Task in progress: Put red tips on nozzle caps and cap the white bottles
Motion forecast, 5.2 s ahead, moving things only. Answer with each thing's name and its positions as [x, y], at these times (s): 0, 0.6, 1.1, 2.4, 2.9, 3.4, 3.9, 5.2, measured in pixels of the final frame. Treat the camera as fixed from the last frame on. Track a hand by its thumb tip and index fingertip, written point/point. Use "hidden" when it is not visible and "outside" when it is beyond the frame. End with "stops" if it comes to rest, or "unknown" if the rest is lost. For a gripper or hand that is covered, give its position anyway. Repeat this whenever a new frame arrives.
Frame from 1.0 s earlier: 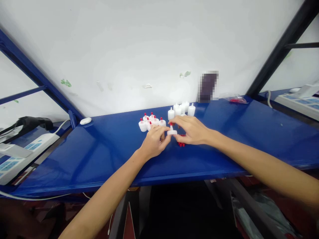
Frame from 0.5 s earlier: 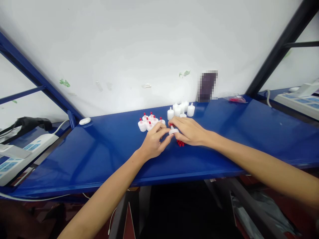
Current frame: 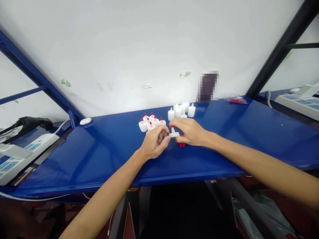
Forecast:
white nozzle cap: [174, 133] [169, 136] [153, 125] [155, 125] [158, 128] stops
white nozzle cap: hidden [183, 117] [183, 117] [182, 115] [171, 136] [174, 143] [173, 140] [170, 131]
small red tip: [171, 126] [165, 131] hidden hidden [158, 124] stops
small red tip: hidden hidden hidden hidden hidden [179, 130] hidden [170, 122]
left hand: [169, 135]/[169, 135] [167, 133]/[163, 136] [154, 125]/[154, 124] [157, 123]/[156, 123] [174, 140]/[172, 136] [180, 147]/[177, 147] [177, 145]/[175, 143] [173, 133]/[173, 131]
right hand: [174, 134]/[170, 128] [170, 135]/[167, 133] [187, 114]/[187, 110] [180, 115]/[179, 116] [176, 130]/[174, 131] [178, 132]/[179, 134] [175, 127]/[176, 129] [173, 134]/[167, 123]

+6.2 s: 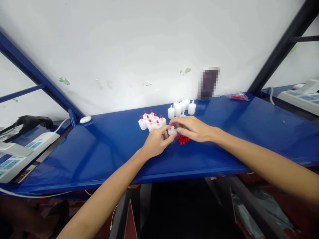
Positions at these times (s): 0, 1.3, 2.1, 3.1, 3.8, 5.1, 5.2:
white nozzle cap: [183, 116] [179, 121] [176, 124] [171, 131] [169, 130] [172, 141] [172, 141]
small red tip: hidden hidden hidden [168, 124] [167, 121] [171, 134] [171, 135]
left hand: [176, 135]/[175, 131] [174, 141]/[179, 139] [175, 138]/[175, 137] [169, 126]/[169, 125] [167, 132]/[167, 122] [173, 144]/[169, 137] [173, 143]/[169, 138]
right hand: [175, 131]/[170, 127] [181, 118]/[180, 118] [177, 120]/[177, 122] [170, 129]/[169, 130] [172, 137]/[163, 122] [173, 144]/[172, 139] [173, 144]/[172, 139]

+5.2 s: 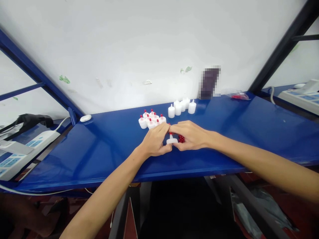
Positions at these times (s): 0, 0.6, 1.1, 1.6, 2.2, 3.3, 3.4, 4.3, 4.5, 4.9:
white nozzle cap: [172, 140] [170, 121] [169, 125] stops
white nozzle cap: [192, 104] [192, 104] [192, 104] [192, 104] [192, 99] [171, 128] stops
small red tip: [171, 133] [170, 126] [170, 121] [169, 121] [169, 121] hidden hidden hidden hidden hidden
left hand: [173, 142]/[169, 136] [162, 128]/[164, 119] [172, 141]/[177, 139] [174, 141]/[181, 133] [175, 139]/[178, 138] [170, 127]/[168, 125] [170, 128]/[169, 125] [168, 131]/[170, 120] [168, 129]/[170, 122] [170, 129]/[168, 133]
right hand: [173, 143]/[172, 138] [173, 119]/[174, 121] [169, 124]/[170, 124] [195, 101]/[195, 100] [190, 101]/[189, 102] [171, 129]/[169, 128] [170, 129]/[169, 127] [172, 135]/[165, 121] [172, 133]/[165, 121] [171, 130]/[166, 124]

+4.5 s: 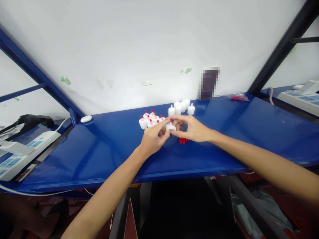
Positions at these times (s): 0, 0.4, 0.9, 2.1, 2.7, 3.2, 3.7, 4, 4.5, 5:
white nozzle cap: [171, 127] [172, 129] [174, 132] [170, 121] [169, 123] [164, 121] [160, 116] stops
white nozzle cap: [191, 108] [191, 108] [191, 108] [191, 108] [191, 108] [191, 108] [189, 106] [171, 128] [170, 132] [171, 131]
small red tip: [171, 120] [168, 122] [173, 125] hidden [169, 119] [163, 117] [159, 111] stops
left hand: [168, 130]/[171, 122] [170, 130]/[168, 134] [172, 135]/[166, 141] [164, 131]/[162, 138] [175, 139]/[177, 132] [171, 135]/[169, 124] [167, 132]/[165, 123] [172, 132]/[169, 124] [174, 136]/[168, 136] [174, 136]/[168, 135]
right hand: [172, 133]/[166, 122] [172, 131]/[166, 125] [174, 136]/[173, 130] [172, 118]/[174, 120] [183, 110]/[182, 111] [192, 106]/[193, 107] [187, 107]/[187, 107] [173, 125]/[173, 126] [179, 132]/[180, 131] [175, 128]/[177, 130]

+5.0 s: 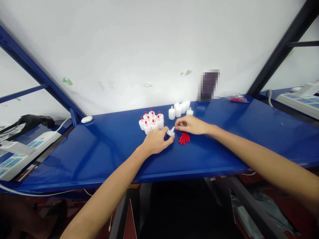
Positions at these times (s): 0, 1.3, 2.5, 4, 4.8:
white nozzle cap: [171, 132] [173, 130] [169, 135] hidden [163, 129]
white nozzle cap: [190, 112] [190, 112] [189, 112] [170, 136] [170, 134]
small red tip: [175, 127] [171, 122] [169, 130] [163, 126] [163, 126]
small red tip: hidden hidden hidden [179, 129] [171, 128]
left hand: [174, 136]/[168, 136] [174, 132]/[170, 138] [171, 135]/[169, 124] [176, 138]/[170, 137] [176, 136]/[170, 136]
right hand: [176, 129]/[177, 131] [174, 132]/[170, 124] [191, 110]/[190, 109] [179, 130]/[181, 132] [172, 128]/[171, 130]

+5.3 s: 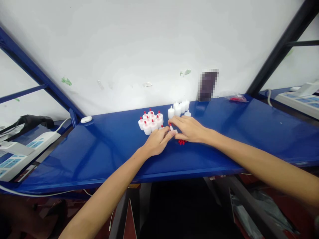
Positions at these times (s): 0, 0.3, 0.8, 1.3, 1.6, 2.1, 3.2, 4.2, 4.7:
white nozzle cap: [172, 130] [173, 132] [174, 131] [162, 126] [163, 127] [163, 130] [162, 127] hidden hidden
white nozzle cap: [187, 114] [187, 114] [187, 114] [187, 114] [187, 114] [185, 115] [173, 135] [170, 130] [174, 129]
small red tip: hidden hidden hidden hidden hidden hidden [180, 128] [173, 122] [172, 121]
left hand: [175, 131]/[169, 139] [176, 132]/[169, 142] [179, 133]/[172, 132] [165, 126]/[165, 122] [166, 128]/[165, 121] [167, 128]/[167, 128] [178, 140]/[175, 137] [176, 133]/[172, 130] [175, 131]/[173, 133]
right hand: [173, 133]/[169, 126] [172, 134]/[171, 129] [171, 132]/[171, 128] [187, 111]/[186, 108] [189, 110]/[190, 109] [186, 112]/[186, 113] [181, 129]/[181, 131] [175, 124]/[172, 125] [173, 131]/[170, 124]

